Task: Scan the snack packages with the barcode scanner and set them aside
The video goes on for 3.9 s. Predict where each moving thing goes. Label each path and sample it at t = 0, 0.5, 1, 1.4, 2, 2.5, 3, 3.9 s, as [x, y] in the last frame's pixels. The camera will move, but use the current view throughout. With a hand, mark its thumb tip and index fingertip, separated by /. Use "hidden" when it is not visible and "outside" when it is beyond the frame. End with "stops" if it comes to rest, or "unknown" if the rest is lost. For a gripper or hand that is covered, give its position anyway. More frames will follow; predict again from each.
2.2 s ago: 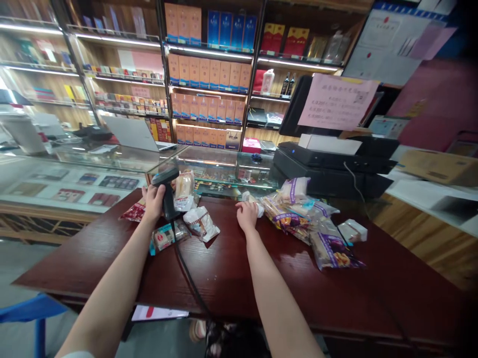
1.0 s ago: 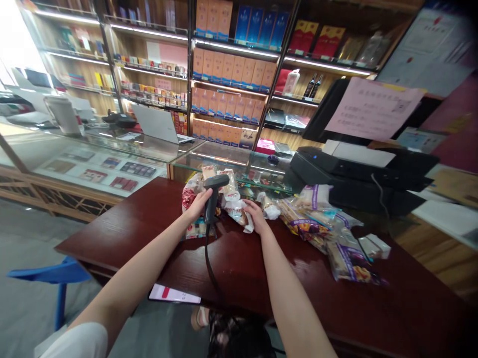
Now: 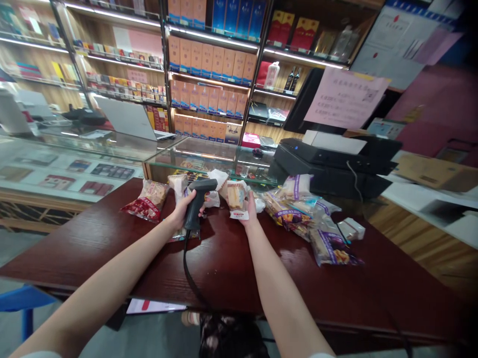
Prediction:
white wrapped cake pack: [237, 199] [240, 200] [238, 200] [237, 202] [235, 198] [235, 198] [256, 186] [244, 192]
right hand: [248, 190]/[234, 190] [253, 190]/[236, 192] [242, 193]/[233, 192] [251, 191]/[233, 192] [243, 190]/[233, 191] [242, 191]/[233, 191] [256, 183]/[267, 181] [245, 200]/[241, 191]

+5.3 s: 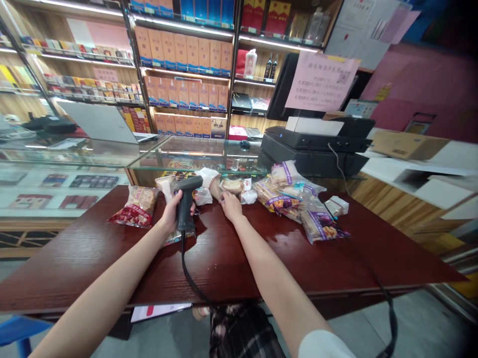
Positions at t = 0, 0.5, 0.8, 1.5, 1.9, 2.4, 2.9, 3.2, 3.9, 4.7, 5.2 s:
white wrapped cake pack: [213, 184] [230, 189] [235, 190] [239, 181] [246, 183] [246, 181] [243, 179] [232, 187] [233, 184] [248, 175] [243, 181]
left hand: [184, 190]/[196, 196] [184, 190]/[196, 196] [185, 190]/[196, 194] [190, 193]/[201, 199] [194, 194]/[203, 200] [193, 195]/[203, 201] [183, 190]/[195, 196] [173, 188]/[189, 194] [183, 187]/[192, 189] [181, 188]/[194, 189] [187, 193]/[200, 201]
right hand: [219, 202]/[220, 198] [230, 192]/[227, 194] [232, 188]/[230, 189] [233, 183]/[230, 182] [236, 186]/[231, 181] [239, 187]/[234, 182] [239, 184]/[235, 181] [233, 189]/[230, 185] [238, 188]/[233, 185] [247, 184]/[244, 178] [233, 193]/[233, 182]

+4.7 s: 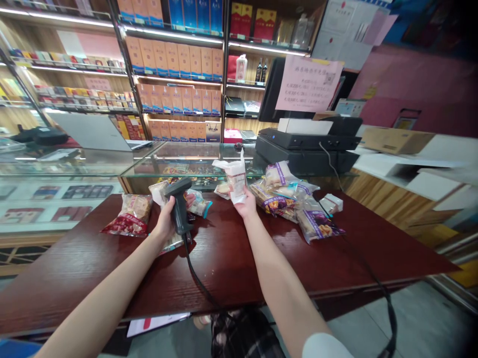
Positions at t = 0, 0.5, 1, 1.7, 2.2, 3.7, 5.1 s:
black barcode scanner: [179, 203] [182, 207] [187, 210] [186, 210] [182, 208] [177, 207] [166, 202]
white wrapped cake pack: [235, 180] [225, 187] [224, 188] [224, 188] [228, 188] [222, 189] [221, 214]
left hand: [175, 195]/[188, 195] [180, 200]/[195, 207] [186, 202]/[199, 211] [185, 201]/[198, 210] [180, 199]/[194, 207] [172, 196]/[187, 202] [158, 192]/[176, 195]
right hand: [241, 187]/[239, 181] [228, 197]/[228, 186] [225, 197]/[229, 185] [227, 197]/[227, 186] [234, 191]/[228, 190] [234, 194]/[236, 190] [199, 215]/[206, 199]

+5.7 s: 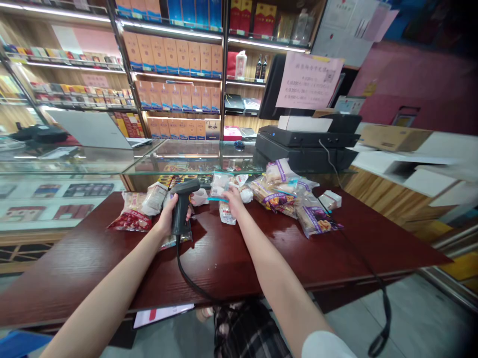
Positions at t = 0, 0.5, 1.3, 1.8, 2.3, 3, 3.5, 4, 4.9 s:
black barcode scanner: [181, 204] [186, 206] [182, 204] [171, 199] stops
white wrapped cake pack: [227, 211] [227, 211] [227, 211] [227, 211] [227, 211] [222, 211] [223, 208] [224, 206] [227, 201]
clear snack pack with teal edges: [220, 186] [220, 185] [222, 185] [246, 182] [248, 188] [248, 188] [248, 188] [245, 202] [248, 204]
left hand: [179, 193]/[194, 199] [186, 197]/[197, 201] [181, 192]/[193, 200] [164, 189]/[182, 195] stops
right hand: [222, 193]/[224, 187] [223, 191]/[226, 186] [224, 188]/[227, 183] [248, 187]/[252, 175] [225, 196]/[224, 185] [225, 197]/[227, 189] [229, 194]/[224, 179] [229, 193]/[236, 185] [209, 201]/[205, 186]

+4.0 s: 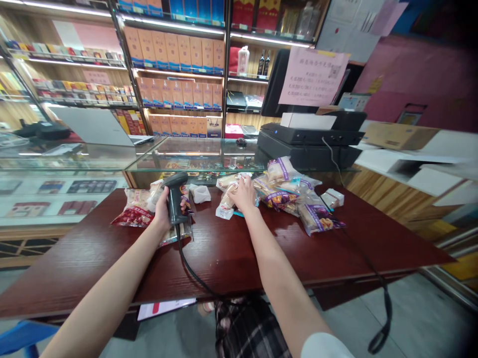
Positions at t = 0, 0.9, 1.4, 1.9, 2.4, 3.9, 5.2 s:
black barcode scanner: [175, 197] [174, 196] [176, 197] [176, 197] [176, 196] [186, 202] [183, 197]
white wrapped cake pack: [199, 193] [199, 193] [199, 193] [199, 193] [205, 195] [219, 177] [217, 178]
left hand: [168, 185]/[185, 191] [168, 186]/[185, 191] [169, 185]/[186, 191] [170, 186]/[186, 192] [171, 186]/[186, 193] [183, 192]/[199, 196] [174, 187]/[191, 192]
right hand: [231, 190]/[238, 182] [211, 198]/[207, 183] [203, 207]/[201, 190] [204, 206]/[204, 193] [206, 203]/[205, 201] [234, 185]/[233, 180] [234, 185]/[235, 183]

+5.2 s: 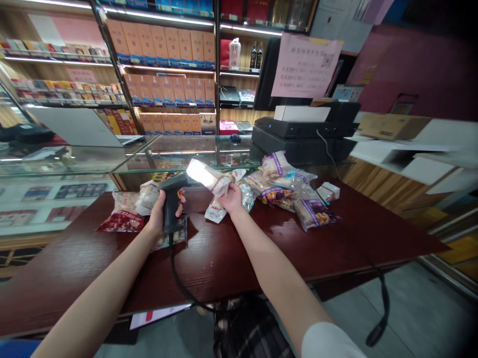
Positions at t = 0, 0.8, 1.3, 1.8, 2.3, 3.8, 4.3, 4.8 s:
black barcode scanner: [172, 199] [148, 194] [144, 194] [149, 193] [166, 200] [161, 200] [153, 195] [157, 196]
white wrapped cake pack: [207, 177] [235, 175] stops
purple-trimmed snack bag: [149, 197] [172, 202] [176, 201] [199, 192] [208, 187] [256, 165] stops
clear snack pack with teal edges: [170, 237] [170, 237] [170, 237] [170, 237] [170, 237] [170, 237] [180, 230] [202, 185]
left hand: [162, 189]/[181, 193] [128, 184]/[157, 184] [127, 182]/[154, 183] [137, 181]/[160, 186] [162, 188]/[176, 190] [162, 189]/[175, 193] [143, 185]/[162, 188] [152, 186]/[167, 190]
right hand: [227, 183]/[228, 181] [185, 217]/[182, 207] [196, 201]/[195, 203] [212, 192]/[215, 180] [216, 192]/[209, 185] [248, 174]/[253, 162] [188, 219]/[189, 213] [214, 187]/[219, 186]

